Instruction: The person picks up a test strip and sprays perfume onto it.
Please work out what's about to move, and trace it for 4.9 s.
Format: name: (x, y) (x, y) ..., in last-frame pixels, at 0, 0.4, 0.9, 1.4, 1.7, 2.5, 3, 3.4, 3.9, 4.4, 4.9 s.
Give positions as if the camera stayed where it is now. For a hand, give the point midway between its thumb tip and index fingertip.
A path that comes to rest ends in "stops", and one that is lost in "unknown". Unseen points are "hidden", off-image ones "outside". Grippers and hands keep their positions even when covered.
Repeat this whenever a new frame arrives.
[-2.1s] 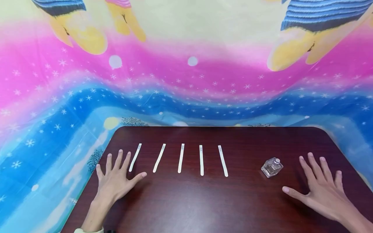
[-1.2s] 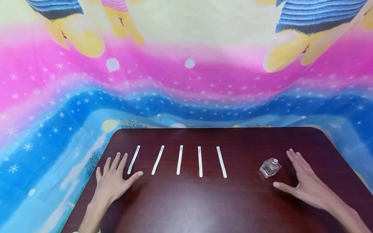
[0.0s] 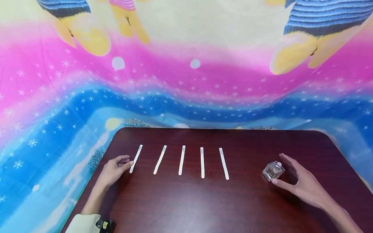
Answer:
white paper test strip: (136, 159) (136, 159) (136, 159) (136, 159) (136, 159) (136, 160) (135, 157) (136, 156) (141, 156) (146, 156) (151, 156)
clear glass perfume bottle: (273, 171) (273, 171) (273, 171) (273, 171) (273, 171) (277, 169) (279, 168) stops
left hand: (133, 160) (132, 161) (135, 161) (136, 163) (135, 164) (136, 165) (135, 163) (137, 161) (142, 161) (147, 162) (152, 161)
right hand: (280, 166) (280, 167) (273, 168) (272, 168) (272, 168) (276, 168) (280, 164) (282, 164) (288, 158) (287, 157) (284, 157)

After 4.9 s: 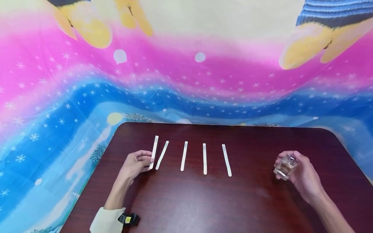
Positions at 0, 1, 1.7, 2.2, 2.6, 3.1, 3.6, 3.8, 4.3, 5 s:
white paper test strip: (154, 152) (169, 151) (176, 151) (183, 153) (187, 154) (192, 154) (198, 155) (201, 158) (205, 160) (212, 161)
clear glass perfume bottle: (286, 166) (275, 164) (270, 164) (262, 163) (259, 162) (252, 161) (246, 161) (244, 160) (241, 159) (236, 157)
left hand: (155, 157) (169, 157) (177, 157) (184, 159) (188, 160) (192, 160) (198, 162) (201, 164) (206, 166) (213, 168)
right hand: (290, 155) (279, 152) (273, 152) (264, 151) (260, 151) (253, 149) (246, 149) (245, 148) (241, 147) (237, 145)

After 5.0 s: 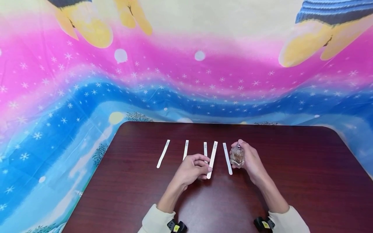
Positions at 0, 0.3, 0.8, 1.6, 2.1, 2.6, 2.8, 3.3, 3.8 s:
white paper test strip: (213, 160) (214, 160) (215, 162) (220, 164) (221, 165) (221, 165) (221, 165) (219, 164) (218, 163)
left hand: (214, 166) (215, 167) (217, 169) (221, 171) (222, 172) (222, 172) (222, 172) (220, 171) (218, 170)

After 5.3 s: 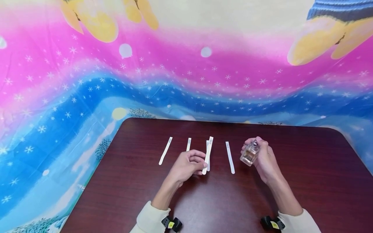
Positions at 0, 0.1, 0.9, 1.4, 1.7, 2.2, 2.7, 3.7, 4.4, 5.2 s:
white paper test strip: (208, 155) (205, 155) (189, 152) (180, 149) (177, 149) (171, 148) (163, 146) (146, 146) stops
clear glass perfume bottle: (250, 153) (251, 153) (258, 155) (263, 153) (264, 152) (265, 152) (265, 152) (269, 153) (272, 156) (276, 159)
left hand: (209, 162) (206, 161) (190, 158) (181, 155) (177, 155) (171, 154) (162, 152) (146, 151) (143, 153) (144, 153)
right hand: (254, 140) (255, 140) (262, 142) (257, 146) (257, 147) (260, 146) (258, 147) (273, 142) (275, 146) (280, 149)

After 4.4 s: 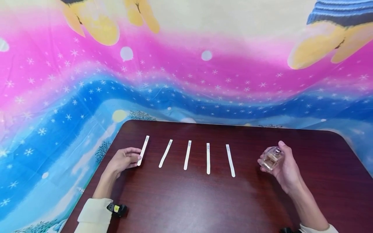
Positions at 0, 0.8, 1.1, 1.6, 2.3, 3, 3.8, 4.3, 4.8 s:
left hand: (143, 155) (144, 155) (144, 155) (141, 155) (140, 155) (151, 155) (164, 159) stops

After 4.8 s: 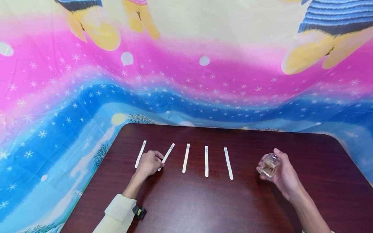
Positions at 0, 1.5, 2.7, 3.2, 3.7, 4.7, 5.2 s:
white paper test strip: (166, 157) (177, 149) (191, 150) (193, 153) (197, 154) (211, 157) (219, 159)
clear glass perfume bottle: (270, 166) (267, 162) (262, 159) (258, 159) (254, 159) (248, 158) (246, 158)
left hand: (165, 163) (178, 156) (191, 157) (194, 160) (199, 161) (212, 164) (220, 166)
right hand: (272, 156) (269, 152) (264, 150) (260, 149) (255, 149) (249, 148) (248, 148)

